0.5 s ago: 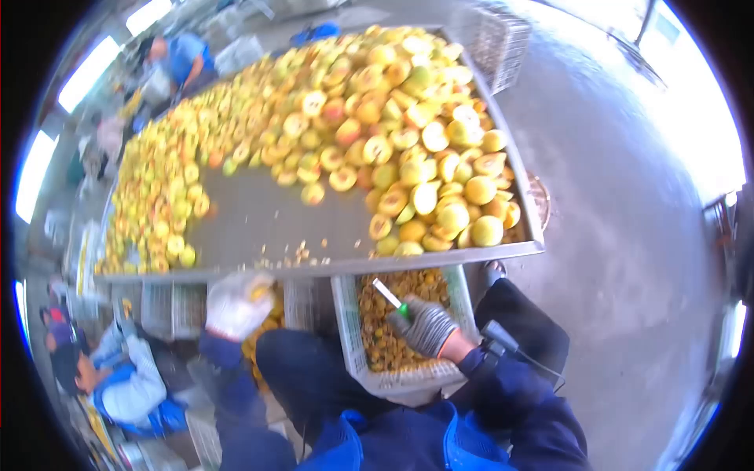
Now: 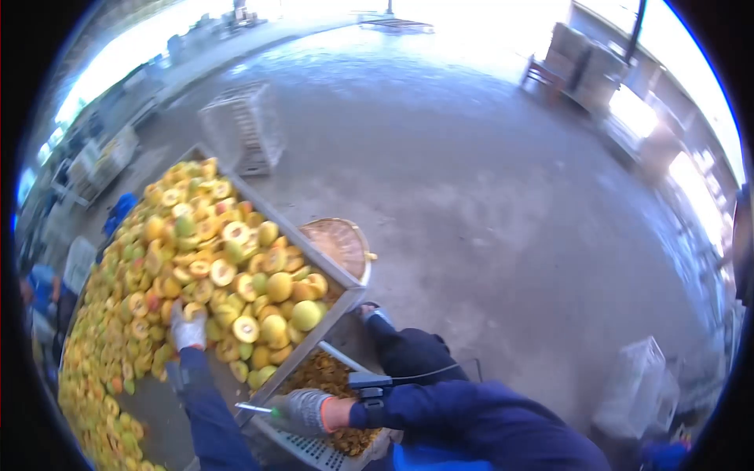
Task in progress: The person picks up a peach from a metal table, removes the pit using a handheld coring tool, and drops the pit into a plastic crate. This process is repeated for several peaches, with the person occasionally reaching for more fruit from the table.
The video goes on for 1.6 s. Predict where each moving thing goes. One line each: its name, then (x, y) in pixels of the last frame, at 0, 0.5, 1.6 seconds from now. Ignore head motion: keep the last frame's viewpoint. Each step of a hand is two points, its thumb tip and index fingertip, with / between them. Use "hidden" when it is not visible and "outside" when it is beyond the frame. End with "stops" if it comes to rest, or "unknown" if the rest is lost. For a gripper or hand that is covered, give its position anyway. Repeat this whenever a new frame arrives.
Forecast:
green-handled metal coring tool: (262, 410) (261, 404) (220, 362)
yellow peach half: (194, 311) (201, 348) (211, 381)
left hand: (193, 313)/(172, 303) (206, 350)/(196, 345) (215, 379)/(220, 374)
right hand: (275, 423)/(281, 413) (269, 420)/(272, 410) (222, 376)/(232, 384)

